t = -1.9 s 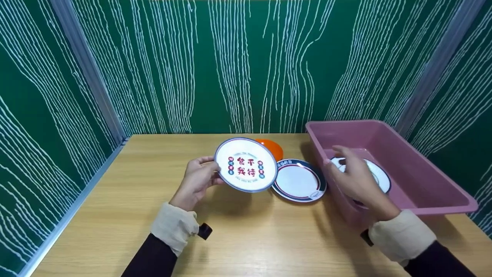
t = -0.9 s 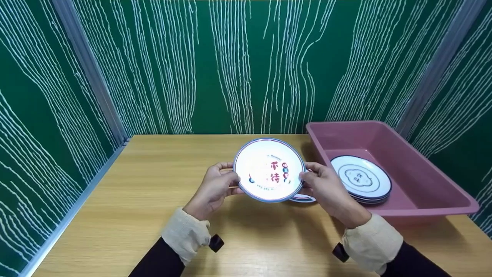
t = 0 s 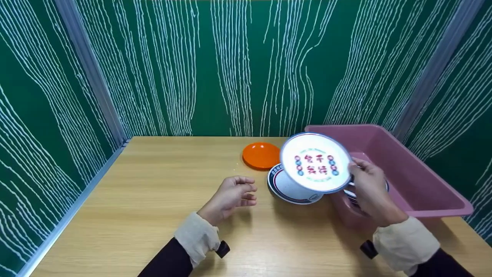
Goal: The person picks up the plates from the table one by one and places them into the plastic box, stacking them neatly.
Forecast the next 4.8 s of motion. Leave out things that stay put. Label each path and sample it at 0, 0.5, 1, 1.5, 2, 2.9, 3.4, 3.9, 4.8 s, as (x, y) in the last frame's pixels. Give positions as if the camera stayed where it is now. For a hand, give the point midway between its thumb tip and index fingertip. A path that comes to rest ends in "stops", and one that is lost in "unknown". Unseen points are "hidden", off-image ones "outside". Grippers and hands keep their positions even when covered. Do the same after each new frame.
white plate with red Chinese characters: (316, 162) (359, 158) (365, 168) (365, 175) (367, 180) (360, 181) (359, 181) (368, 187) (368, 187)
white plate with dark blue rim and red ring: (291, 187) (291, 187) (291, 187) (299, 185) (300, 186) (293, 189) (285, 191) (280, 186) (302, 161)
left hand: (265, 183) (272, 191) (279, 187) (284, 186) (284, 188) (278, 190) (272, 186) (268, 178) (281, 161)
right hand: (359, 159) (402, 164) (403, 171) (399, 180) (392, 176) (384, 173) (386, 173) (385, 166) (344, 159)

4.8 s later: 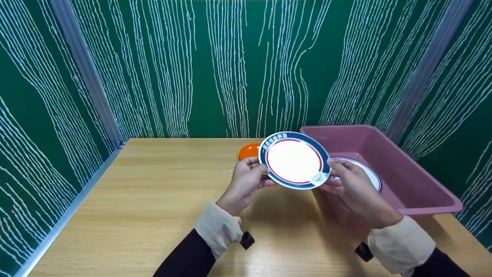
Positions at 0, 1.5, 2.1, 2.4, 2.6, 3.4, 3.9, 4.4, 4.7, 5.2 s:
white plate with dark blue rim and red ring: (294, 160) (361, 165) (357, 171) (355, 176) stops
small orange plate: (250, 152) (250, 152) (250, 152) (250, 152) (259, 156) (261, 159) (261, 162) (275, 156) (289, 162) (311, 174)
left hand: (276, 161) (265, 174) (257, 167) (258, 167) (258, 165) (257, 167) (254, 162) (264, 158) (275, 161) (291, 171)
right hand: (338, 159) (406, 166) (396, 175) (387, 176) (381, 175) (393, 173) (386, 168) (378, 163) (372, 158) (347, 164)

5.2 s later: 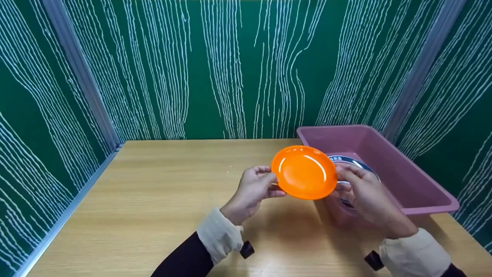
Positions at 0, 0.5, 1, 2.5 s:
small orange plate: (304, 172) (310, 174) (335, 164) hidden
left hand: (288, 171) (294, 171) (316, 182) unknown
right hand: (344, 163) (348, 168) (370, 163) unknown

